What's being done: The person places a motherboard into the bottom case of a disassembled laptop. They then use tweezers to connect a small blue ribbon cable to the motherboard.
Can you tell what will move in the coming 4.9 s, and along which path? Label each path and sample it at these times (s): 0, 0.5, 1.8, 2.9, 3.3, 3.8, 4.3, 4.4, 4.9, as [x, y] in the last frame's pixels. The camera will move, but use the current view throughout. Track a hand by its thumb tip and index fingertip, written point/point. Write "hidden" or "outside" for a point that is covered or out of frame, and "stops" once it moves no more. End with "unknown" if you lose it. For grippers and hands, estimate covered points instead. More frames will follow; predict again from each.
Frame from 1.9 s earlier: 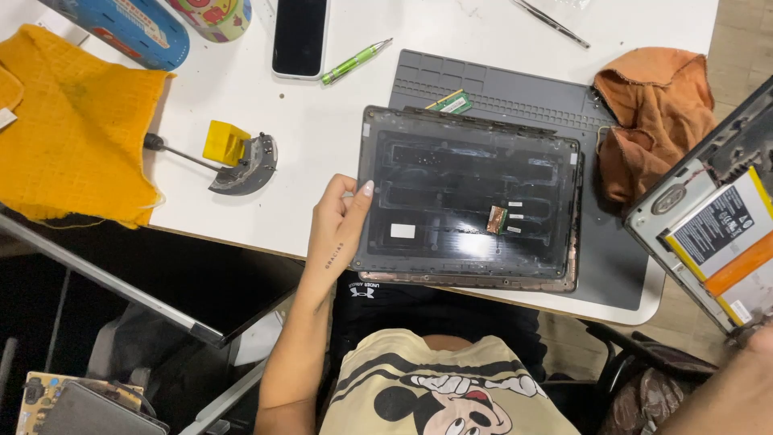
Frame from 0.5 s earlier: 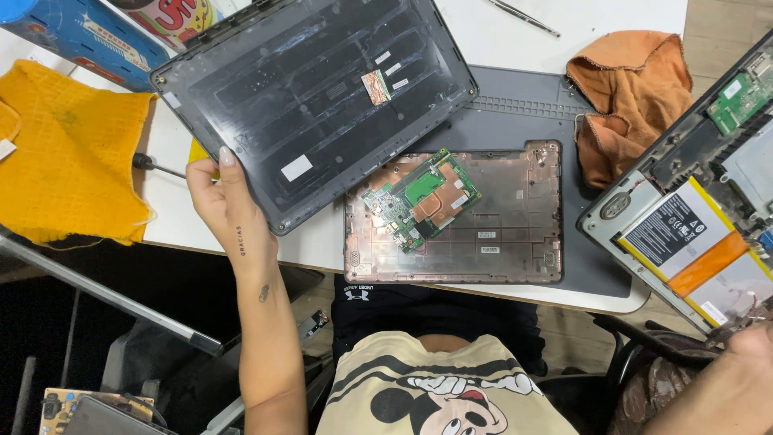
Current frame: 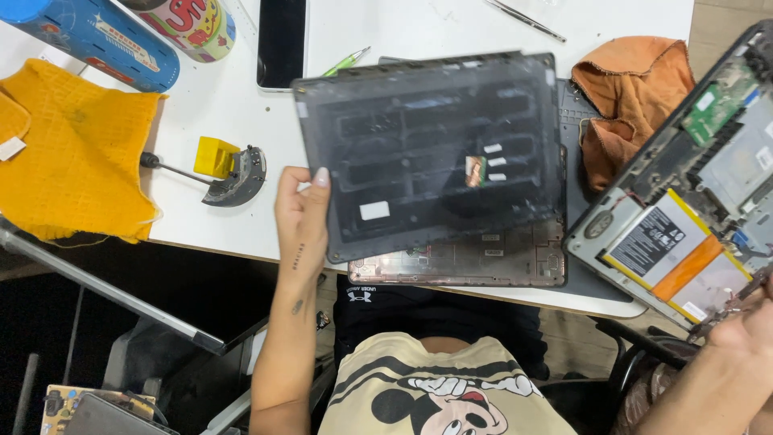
dark grey laptop cover panel: [429, 155] [491, 220] [327, 182] stops
open laptop chassis with battery: [700, 193] [647, 196] [616, 193] [618, 192] [596, 198] [557, 197] [542, 196] [540, 195] [469, 204]
green motherboard with copper plate: [429, 201] [429, 201] [405, 214] [420, 229] [446, 249] [386, 242] [332, 246] [300, 239] [335, 216]
left hand: [320, 174]/[315, 192] [423, 221]/[410, 239] [414, 235]/[402, 181] [385, 201]/[396, 194] [418, 220]/[420, 208] [348, 224]/[359, 215] [293, 235]/[284, 206] [260, 243]/[251, 213] [278, 214]/[298, 200]
right hand: [772, 261]/[754, 242] [739, 249]/[725, 237] [704, 244]/[692, 230] [709, 237]/[688, 226] [685, 225]/[665, 221] [668, 202]/[649, 199] [653, 199]/[643, 195] [652, 196]/[642, 194] [586, 175]/[575, 191]

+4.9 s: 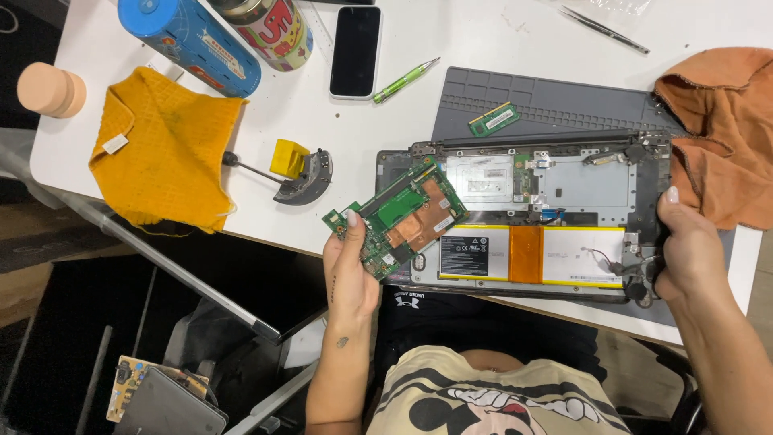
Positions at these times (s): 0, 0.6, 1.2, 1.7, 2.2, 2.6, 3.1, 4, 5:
green motherboard with copper plate: [401, 219] [444, 224] [470, 223] [455, 240] [535, 287] [557, 277] [581, 246] [627, 259] [685, 253]
left hand: [352, 213]/[368, 201] [399, 210]/[403, 197] [422, 207]/[407, 210] [409, 218]/[417, 214] [490, 250]/[483, 245] [497, 250]/[487, 218] [586, 332]/[587, 298] [499, 278]/[475, 241] [486, 253]/[492, 251]
right hand: [666, 192]/[652, 208] [655, 188]/[673, 246] [639, 196]/[663, 251] [675, 217]/[673, 245] [610, 286]/[597, 272] [611, 288]/[596, 276] [629, 277]/[628, 275] [691, 288]/[697, 292] [757, 272]/[737, 272]

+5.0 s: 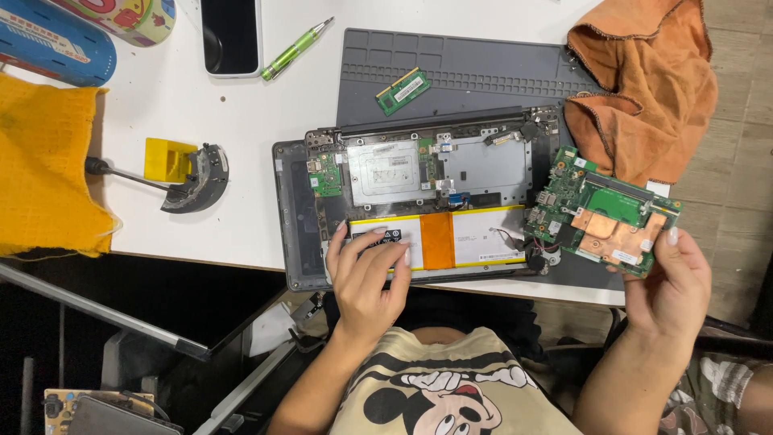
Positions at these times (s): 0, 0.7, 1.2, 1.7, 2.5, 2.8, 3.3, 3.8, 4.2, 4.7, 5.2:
green motherboard with copper plate: [604, 217] [614, 227] [595, 224] [530, 217] [515, 221] [513, 220] [516, 222] [516, 221] [520, 220] [532, 207] [531, 198]
left hand: [401, 251]/[407, 248] [464, 211]/[461, 190] [441, 226]/[455, 222] [444, 243]/[455, 238] [462, 253]/[453, 243] [459, 248]/[454, 243] [453, 247]/[455, 241] stops
right hand: [666, 233]/[650, 232] [683, 248]/[664, 254] [661, 242]/[650, 251] [594, 215]/[586, 222] [575, 217]/[565, 222] [576, 217]/[565, 219] [579, 219]/[566, 220] [577, 218]/[567, 219] [582, 214]/[569, 217] [591, 202]/[580, 213] [591, 193]/[578, 200]

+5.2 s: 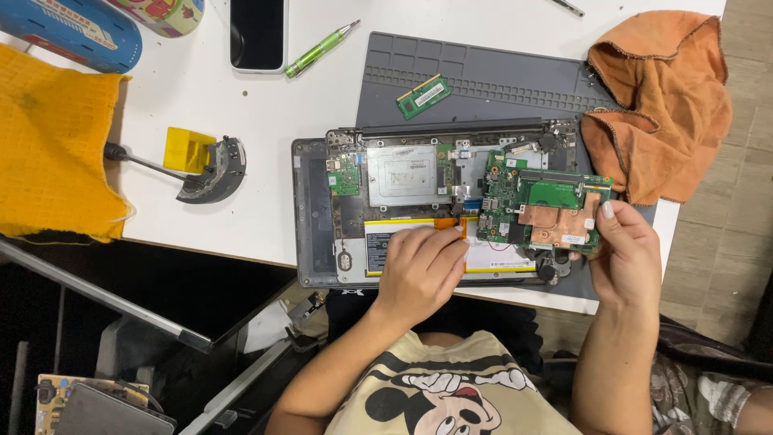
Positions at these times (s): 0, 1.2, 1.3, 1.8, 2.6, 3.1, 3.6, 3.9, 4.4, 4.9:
green motherboard with copper plate: [543, 208] [536, 241] [536, 241] [519, 242] [525, 219] [525, 203] [524, 187] [528, 180] [529, 183] [548, 186]
left hand: [464, 253]/[466, 245] [462, 254]/[462, 248] [460, 254]/[462, 248] [457, 260]/[459, 251] [475, 257]/[465, 249] [475, 254]/[465, 248] [469, 251]/[463, 246] [466, 250]/[460, 247] [458, 245]/[451, 244] [443, 247]/[441, 245]
right hand: [604, 206]/[590, 212] [603, 243]/[587, 234] [602, 243]/[585, 237] [586, 229]/[576, 220] [590, 209]/[573, 204] [587, 191]/[570, 191] [584, 179]/[571, 175] [590, 173]/[575, 172] [588, 176]/[572, 176] [605, 192]/[587, 187]

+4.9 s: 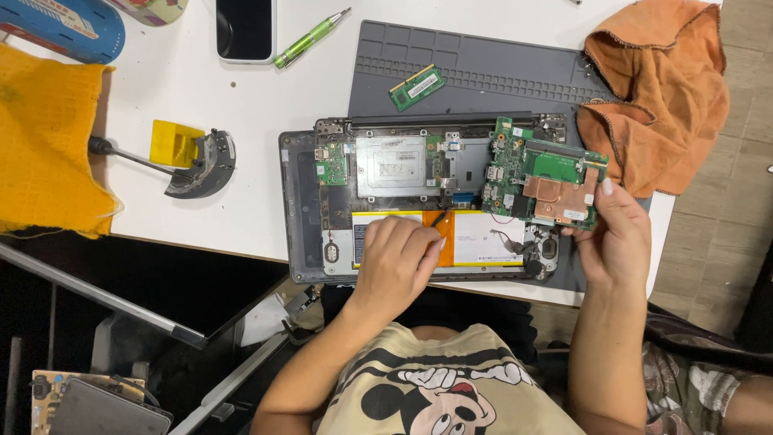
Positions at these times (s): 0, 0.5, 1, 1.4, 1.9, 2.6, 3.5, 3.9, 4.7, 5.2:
green motherboard with copper plate: [543, 178] [563, 152] [563, 163] [576, 163] [577, 161] [524, 166] [513, 170] [523, 169] [523, 173] [528, 175]
left hand: [437, 240]/[435, 239] [458, 234]/[452, 223] [478, 207]/[463, 189] [476, 201]/[462, 192] [469, 207]/[474, 194] [464, 243]/[469, 223] [460, 244]/[466, 224] stops
right hand: [600, 184]/[583, 179] [625, 159]/[607, 167] [628, 166]/[608, 170] [645, 168]/[623, 173] [646, 169]/[623, 172] [584, 159]/[573, 154] [569, 164]/[559, 158] [577, 162]/[562, 154] [578, 168]/[572, 155] [586, 168]/[579, 153]

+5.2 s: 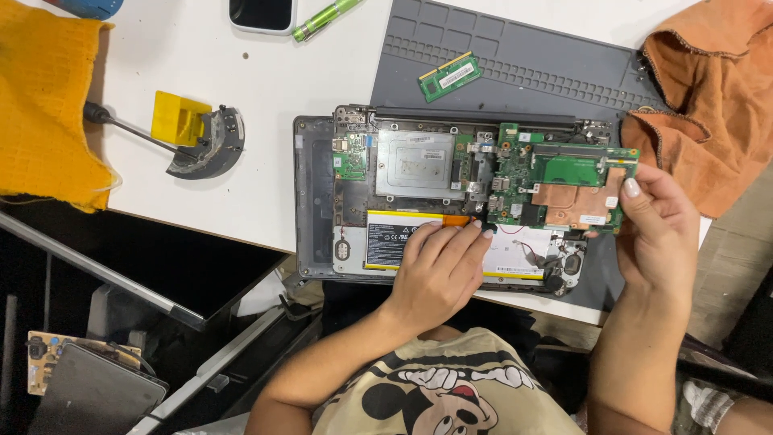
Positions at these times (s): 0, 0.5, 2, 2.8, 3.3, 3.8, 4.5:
green motherboard with copper plate: [560, 184] [659, 199] [563, 225] [548, 178] [563, 171] [574, 165] [540, 171]
left hand: [479, 253]/[489, 236] [476, 253]/[489, 237] [503, 261]/[483, 203] [473, 200]/[468, 233] [492, 250]/[490, 220] [513, 248]/[489, 199] [480, 257]/[483, 233]
right hand: [628, 184]/[620, 167] [732, 218]/[729, 201] [485, 207]/[493, 197] [634, 184]/[617, 163] [632, 183]/[619, 175] [632, 185]/[622, 172] [599, 184]/[592, 177]

